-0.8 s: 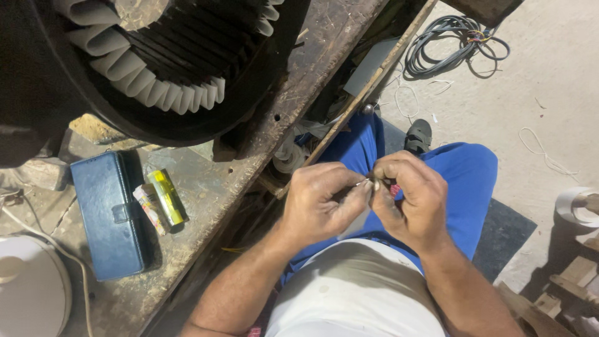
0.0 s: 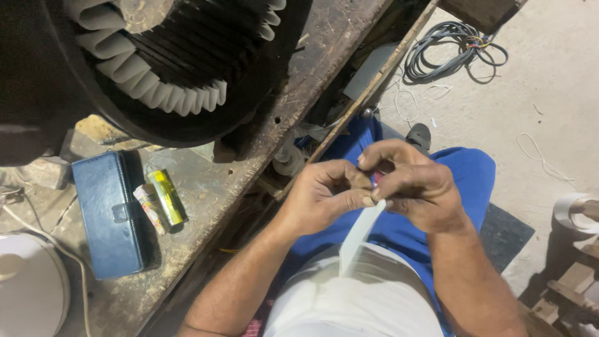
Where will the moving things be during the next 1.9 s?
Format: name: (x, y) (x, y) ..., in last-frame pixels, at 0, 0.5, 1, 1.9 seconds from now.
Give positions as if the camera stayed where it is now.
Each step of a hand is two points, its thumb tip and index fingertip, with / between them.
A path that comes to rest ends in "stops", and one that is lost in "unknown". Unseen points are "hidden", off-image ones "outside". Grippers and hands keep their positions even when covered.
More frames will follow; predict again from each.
white insulation paper strip: (361, 234) (360, 203) (359, 165) (329, 178)
left hand: (369, 195)/(367, 188) (366, 203)/(361, 195) (322, 171)/(325, 170) (314, 174)/(322, 163)
right hand: (384, 204)/(376, 194) (375, 189)/(377, 183) (440, 139)/(433, 139) (332, 199)/(328, 157)

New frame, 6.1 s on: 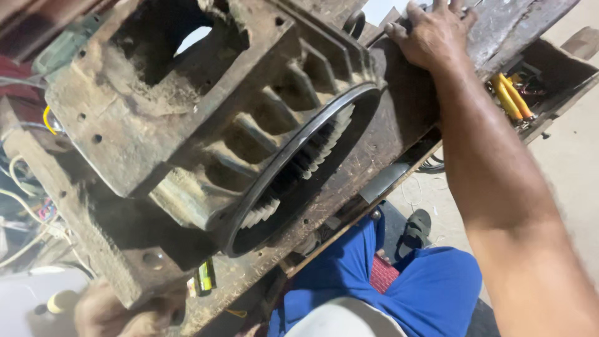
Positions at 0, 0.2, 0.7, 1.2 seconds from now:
white insulation paper strip: (398, 9) (416, 54) (390, 116) (386, 214)
left hand: (166, 305)/(162, 272) (264, 324)/(271, 302) (364, 244)/(366, 253) (368, 208)/(369, 174)
right hand: (380, 32)/(398, 16) (391, 102)/(402, 83) (392, 145)/(382, 141) (386, 253)/(387, 252)

